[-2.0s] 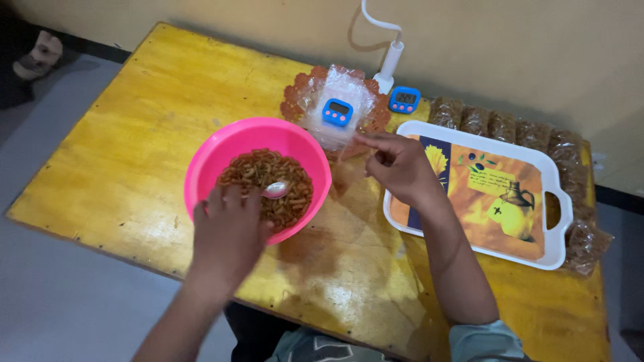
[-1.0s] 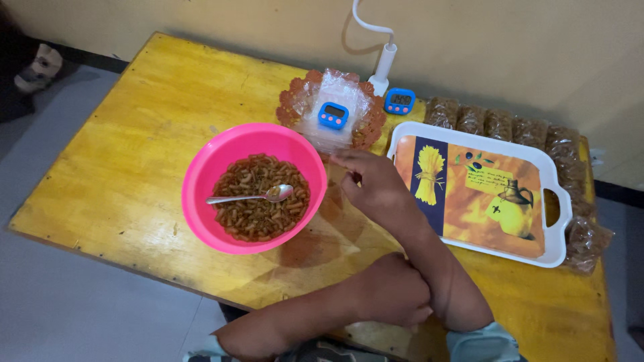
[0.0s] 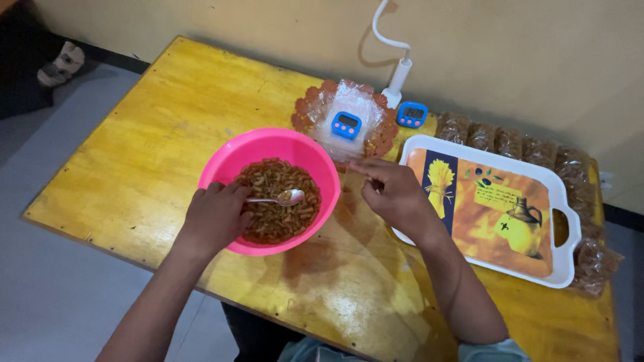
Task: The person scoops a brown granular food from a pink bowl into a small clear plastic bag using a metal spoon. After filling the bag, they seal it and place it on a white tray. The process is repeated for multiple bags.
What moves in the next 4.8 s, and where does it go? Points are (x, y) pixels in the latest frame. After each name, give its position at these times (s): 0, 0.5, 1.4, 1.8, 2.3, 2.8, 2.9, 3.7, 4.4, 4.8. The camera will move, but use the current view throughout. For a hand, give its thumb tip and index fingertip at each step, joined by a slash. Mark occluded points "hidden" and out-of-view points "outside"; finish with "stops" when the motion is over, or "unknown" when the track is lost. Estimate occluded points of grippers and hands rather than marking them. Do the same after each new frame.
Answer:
metal spoon: (270, 200) (271, 205) (259, 204) (255, 196) (260, 203) (268, 201) (272, 199) (308, 178) (343, 177) (278, 176)
small clear plastic bag: (350, 185) (350, 186) (348, 180) (354, 165) (352, 164) (353, 166) (353, 166) (352, 184) (354, 189) (354, 178)
left hand: (248, 214)/(247, 190) (244, 214)/(244, 209) (242, 207)/(239, 203) (229, 207)/(233, 201) (249, 207)/(251, 207) (258, 206)/(261, 198) (257, 207)/(260, 199) (287, 184)/(295, 173) (322, 194)/(333, 183) (258, 186)/(264, 177)
right hand: (367, 185)/(351, 164) (369, 188)/(353, 166) (360, 167)/(345, 154) (367, 145)/(353, 132) (365, 142)/(352, 127) (365, 144)/(354, 130) (366, 145)/(355, 130) (369, 182)/(351, 158) stops

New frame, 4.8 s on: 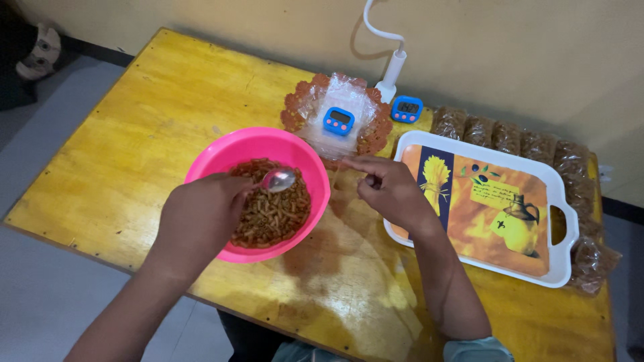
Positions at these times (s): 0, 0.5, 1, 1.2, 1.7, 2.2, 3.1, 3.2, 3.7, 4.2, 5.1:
metal spoon: (265, 184) (244, 202) (245, 197) (258, 198) (262, 200) (258, 197) (303, 182) (307, 179) (333, 183) (328, 183) (231, 204)
small clear plastic bag: (345, 183) (346, 183) (346, 184) (345, 182) (347, 181) (348, 182) (346, 191) (345, 192) (344, 197) (345, 194) (347, 189)
left hand: (243, 194)/(250, 185) (222, 213)/(226, 209) (235, 216)/(236, 217) (251, 211)/(254, 210) (250, 207)/(257, 199) (240, 206)/(244, 197) (285, 187)/(296, 179) (290, 186)/(297, 179) (312, 198)/(311, 196) (303, 209)/(307, 197) (207, 211)/(208, 210)

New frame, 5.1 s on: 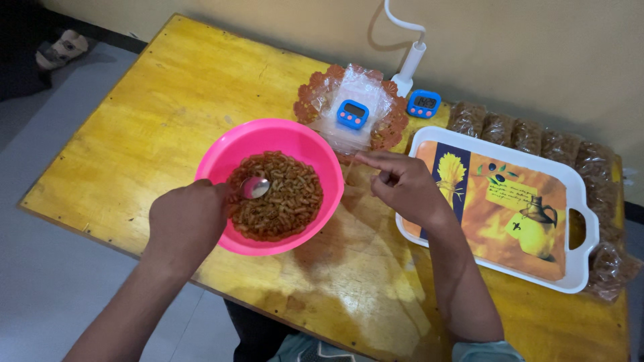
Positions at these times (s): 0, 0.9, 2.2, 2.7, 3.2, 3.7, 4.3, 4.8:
metal spoon: (243, 192) (268, 198) (298, 185) (323, 168) (319, 166) (236, 189) (255, 200) (271, 195)
left hand: (220, 199)/(221, 198) (267, 203)/(271, 200) (276, 191)/(280, 181) (303, 171)/(304, 172) (290, 184)/(297, 175) (216, 198)/(218, 201) (250, 208)/(250, 208) (265, 201)/(273, 194)

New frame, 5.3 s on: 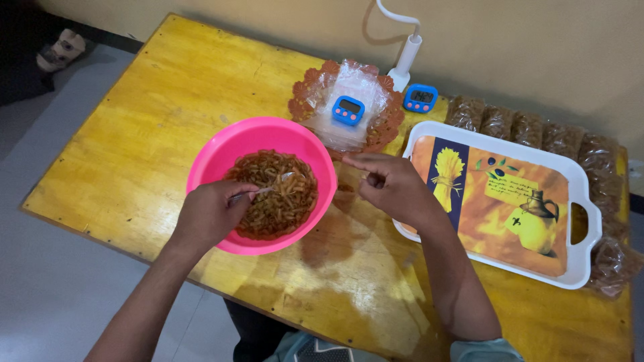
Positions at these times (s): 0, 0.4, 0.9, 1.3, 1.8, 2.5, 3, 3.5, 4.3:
metal spoon: (265, 190) (268, 188) (273, 185) (269, 185) (290, 179) (334, 178) (277, 187) (284, 199) (250, 201)
left hand: (251, 199)/(254, 190) (253, 196)/(256, 187) (255, 194)/(259, 183) (252, 194)/(253, 185) (270, 187)/(274, 177) (311, 199)/(312, 193) (260, 203)/(263, 190) (270, 210)/(274, 198) (235, 211)/(234, 205)

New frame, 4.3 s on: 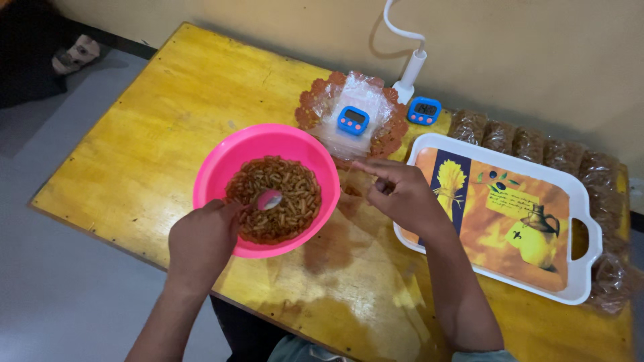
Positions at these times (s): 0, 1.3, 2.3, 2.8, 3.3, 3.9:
metal spoon: (254, 205) (275, 194) (284, 191) (319, 182) (332, 184) (275, 195)
left hand: (238, 215)/(237, 210) (263, 203)/(264, 194) (264, 200)/(268, 188) (300, 183)/(305, 181) (307, 208)/(311, 200) (258, 208)/(259, 196)

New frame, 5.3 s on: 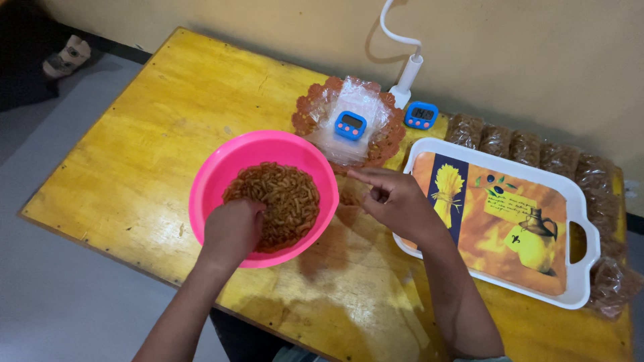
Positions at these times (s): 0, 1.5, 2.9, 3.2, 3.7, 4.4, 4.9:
metal spoon: (264, 207) (273, 201) (270, 200) (277, 202) (309, 193) (333, 187) (290, 198)
left hand: (259, 216)/(264, 214) (259, 209)/(260, 199) (254, 211)/(254, 202) (260, 211)/(263, 201) (293, 198)/(297, 191) (309, 207)/(312, 202) (274, 211)/(276, 199)

